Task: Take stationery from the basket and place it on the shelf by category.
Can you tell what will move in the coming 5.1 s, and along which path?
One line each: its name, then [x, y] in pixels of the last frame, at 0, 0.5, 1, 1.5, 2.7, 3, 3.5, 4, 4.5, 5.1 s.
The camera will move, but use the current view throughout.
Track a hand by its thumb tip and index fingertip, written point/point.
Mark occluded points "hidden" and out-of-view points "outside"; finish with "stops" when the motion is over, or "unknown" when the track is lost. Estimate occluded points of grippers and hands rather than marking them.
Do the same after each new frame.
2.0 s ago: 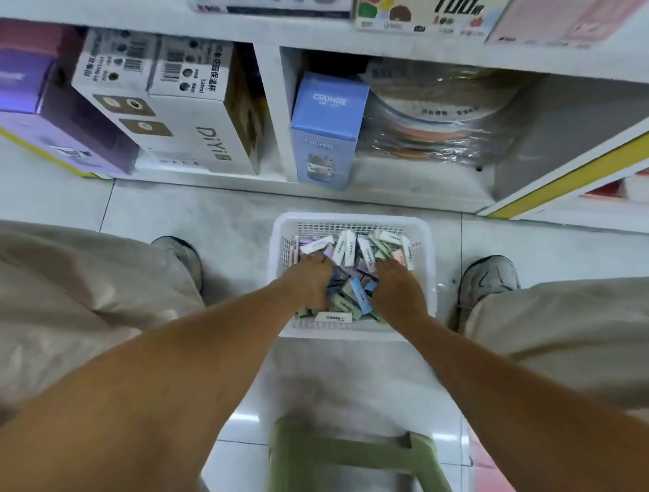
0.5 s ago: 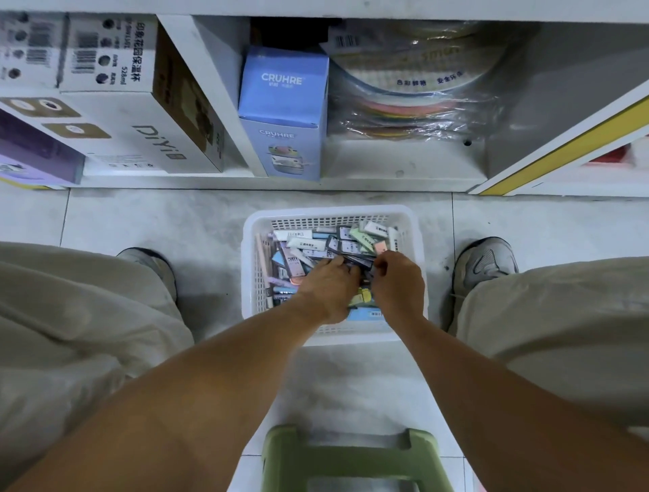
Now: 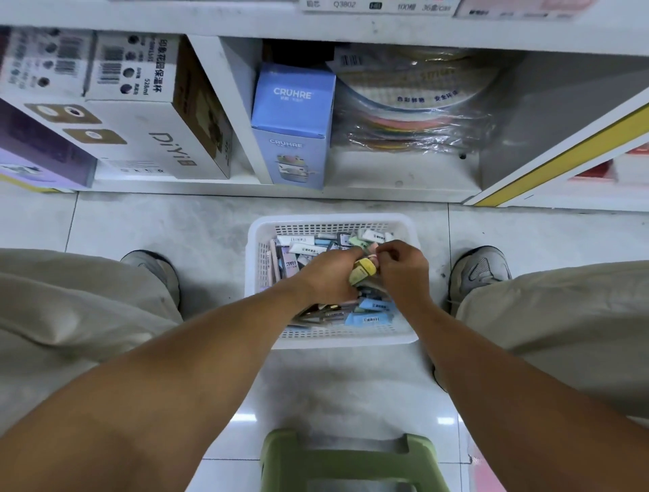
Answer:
bunch of pencil lead cases and stationery: [362, 271] [326, 268] [299, 252] [306, 239] outside outside hidden hidden outside outside
pale pink mechanical pencil: hidden [354, 253] [371, 238] [373, 230] hidden hidden hidden hidden hidden outside
purple mechanical pencil: hidden hidden hidden hidden [413, 133] [312, 93] [283, 31] outside [369, 15] [331, 29]
light blue mechanical pencil: hidden hidden hidden hidden [386, 141] [277, 96] [226, 25] outside [322, 7] [282, 16]
left hand: [358, 290]/[365, 262] [345, 269]/[349, 251] [320, 245]/[320, 225] [357, 245]/[357, 219] unknown
right hand: [385, 252]/[377, 251] [368, 240]/[365, 252] [389, 217]/[390, 217] [394, 202]/[392, 188] unknown

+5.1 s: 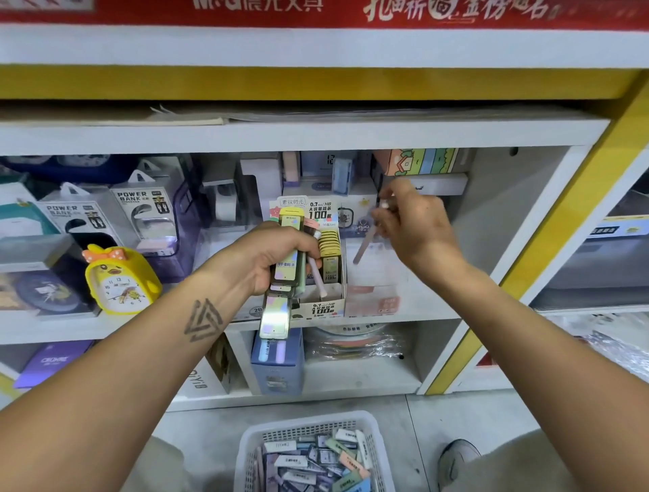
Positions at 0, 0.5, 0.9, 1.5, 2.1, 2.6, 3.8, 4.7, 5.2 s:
bunch of pencil lead cases and stationery: [285, 266] [289, 265] [289, 262] [307, 273] [291, 257] [291, 253] [255, 234] [307, 253] [292, 253]
pale pink mechanical pencil: [369, 235] [352, 237] hidden hidden hidden hidden hidden hidden hidden
pale pink mechanical pencil: [316, 275] [319, 270] [325, 264] [349, 273] [382, 221] [347, 233] hidden hidden [344, 229]
purple mechanical pencil: [281, 351] [287, 345] [292, 343] [282, 357] [295, 338] [311, 323] [320, 218] [368, 238] [357, 235]
light blue mechanical pencil: [264, 350] [271, 345] [274, 344] [267, 353] [281, 338] [298, 328] [321, 236] [336, 250] [320, 250]
yellow pencil lead case: hidden hidden hidden hidden hidden hidden [277, 275] [317, 304] [303, 302]
green eraser: hidden hidden hidden hidden hidden hidden hidden [325, 261] [311, 261]
left hand: [317, 261]/[316, 253] [321, 257]/[319, 252] [327, 251]/[324, 244] [363, 266]/[364, 257] [329, 245]/[328, 245] [318, 237]/[318, 237] [282, 212]/[275, 199] [340, 242]/[335, 234] [324, 241]/[322, 234]
right hand: [378, 207]/[381, 200] [356, 209]/[368, 215] [342, 208]/[336, 201] [347, 227]/[338, 224] [387, 199]/[387, 189] [357, 218]/[355, 218] [332, 265]/[320, 262] [384, 193]/[384, 189] [370, 206]/[371, 211]

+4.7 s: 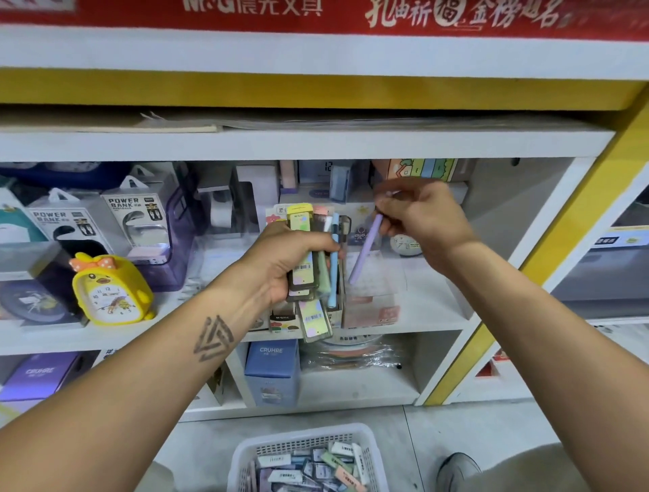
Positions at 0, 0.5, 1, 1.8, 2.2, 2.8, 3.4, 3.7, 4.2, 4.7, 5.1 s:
bunch of pencil lead cases and stationery: [303, 264] [288, 263] [293, 268] [296, 271] [294, 272] [272, 248] [228, 234] [246, 247] [256, 251] [268, 255] [250, 246]
purple mechanical pencil: [366, 249] [355, 246] [350, 243] stops
light blue mechanical pencil: [334, 261] [317, 260] [324, 266] [370, 237] [361, 243] hidden hidden hidden hidden hidden hidden
yellow pencil lead case: [313, 317] [299, 315] [301, 323] [308, 325] [306, 324] [303, 290] [315, 261] [329, 252] [329, 266] [328, 287] [328, 287]
green eraser: [322, 272] [307, 271] [310, 277] [315, 277] [311, 277] [293, 250] [251, 215] [271, 234] [283, 243] [296, 252] [295, 250]
left hand: [338, 253]/[332, 245] [321, 252]/[319, 243] [328, 259]/[325, 252] [330, 264]/[331, 259] [326, 262]/[327, 259] [291, 230]/[284, 214] [249, 220]/[247, 210] [266, 233]/[261, 224] [277, 240]/[275, 233] [287, 238]/[284, 222] [270, 231]/[265, 214]
right hand: [383, 203]/[383, 198] [368, 215]/[369, 221] [364, 221]/[362, 228] [380, 213]/[381, 211] [373, 221]/[374, 222] [314, 268]/[305, 248] [323, 280]/[309, 217] [334, 241]/[324, 222] [334, 249]/[329, 244] [328, 245]/[328, 255] [319, 243]/[316, 240]

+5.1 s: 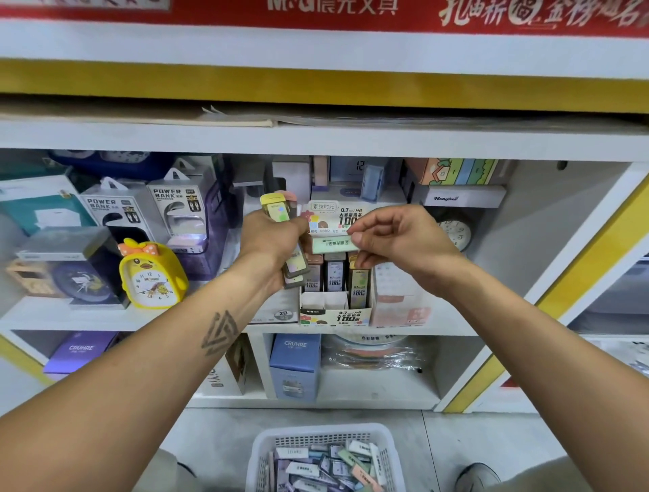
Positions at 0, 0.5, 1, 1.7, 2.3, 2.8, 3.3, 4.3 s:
bunch of pencil lead cases and stationery: [287, 239] [203, 234] [178, 249] [189, 250] [275, 251] [292, 252] [274, 259] [189, 239]
green eraser: [335, 244] [277, 238] [242, 278] [239, 285] stops
white eraser: hidden hidden hidden [229, 233] [335, 241] [353, 239] [352, 242] [238, 248]
yellow pencil lead case: hidden hidden hidden hidden hidden hidden [279, 255] [194, 229]
pink pencil lead case: hidden hidden hidden hidden [296, 222] [314, 222] hidden hidden
left hand: [307, 226]/[302, 209] [221, 231]/[218, 209] [199, 250]/[199, 240] [218, 248]/[223, 241] [311, 249]/[321, 252] [327, 258]/[329, 245] [285, 240]/[289, 234] [191, 232]/[202, 221]
right hand: [355, 240]/[352, 237] [298, 230]/[289, 219] [258, 267]/[255, 266] [260, 249]/[242, 240] [358, 226]/[355, 225] [377, 237]/[374, 224] [369, 224]/[364, 218] [247, 240]/[244, 236]

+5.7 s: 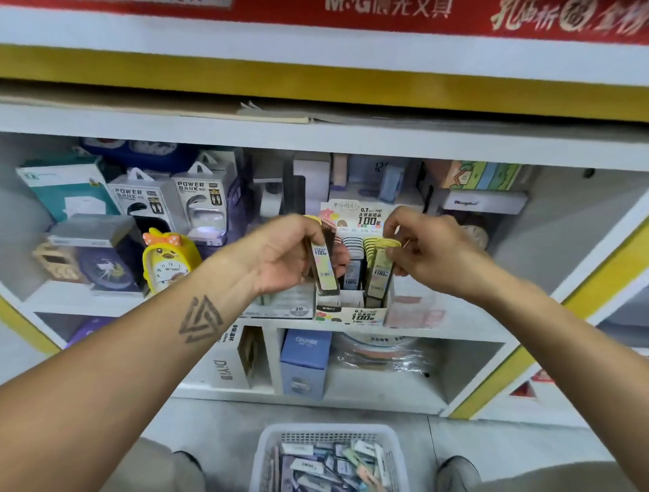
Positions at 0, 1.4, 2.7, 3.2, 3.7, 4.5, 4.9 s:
yellow pencil lead case: [381, 270] [377, 287] stops
pink pencil lead case: hidden [334, 262] [329, 280] stops
left hand: [326, 250]/[341, 242] [354, 267]/[348, 244] [300, 480]/[291, 469] outside/[283, 456] outside/[306, 478] outside/[316, 474] outside
right hand: [389, 253]/[388, 241] [358, 231]/[360, 227] [351, 490]/[349, 483] outside/[373, 465] [365, 491]/[364, 448] outside/[346, 460] outside/[343, 470]

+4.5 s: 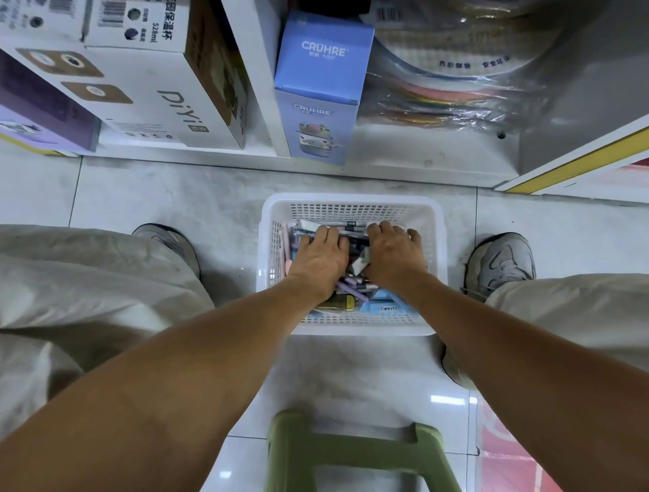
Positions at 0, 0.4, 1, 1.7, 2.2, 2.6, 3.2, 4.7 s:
bunch of pens and lead cases: hidden [350, 260] [356, 243] [341, 248] [335, 256] [335, 250] [356, 181] hidden
left hand: [332, 277]/[336, 245] [325, 273]/[330, 265] [329, 255]/[328, 242] [353, 248]/[346, 245] [365, 259]/[348, 253] [363, 263]/[352, 247] [403, 235]/[394, 227] unknown
right hand: [367, 267]/[371, 232] [363, 268]/[368, 242] [386, 261]/[391, 243] [349, 258]/[347, 242] [351, 274]/[352, 266] [360, 270]/[356, 256] [495, 194]/[467, 172] unknown

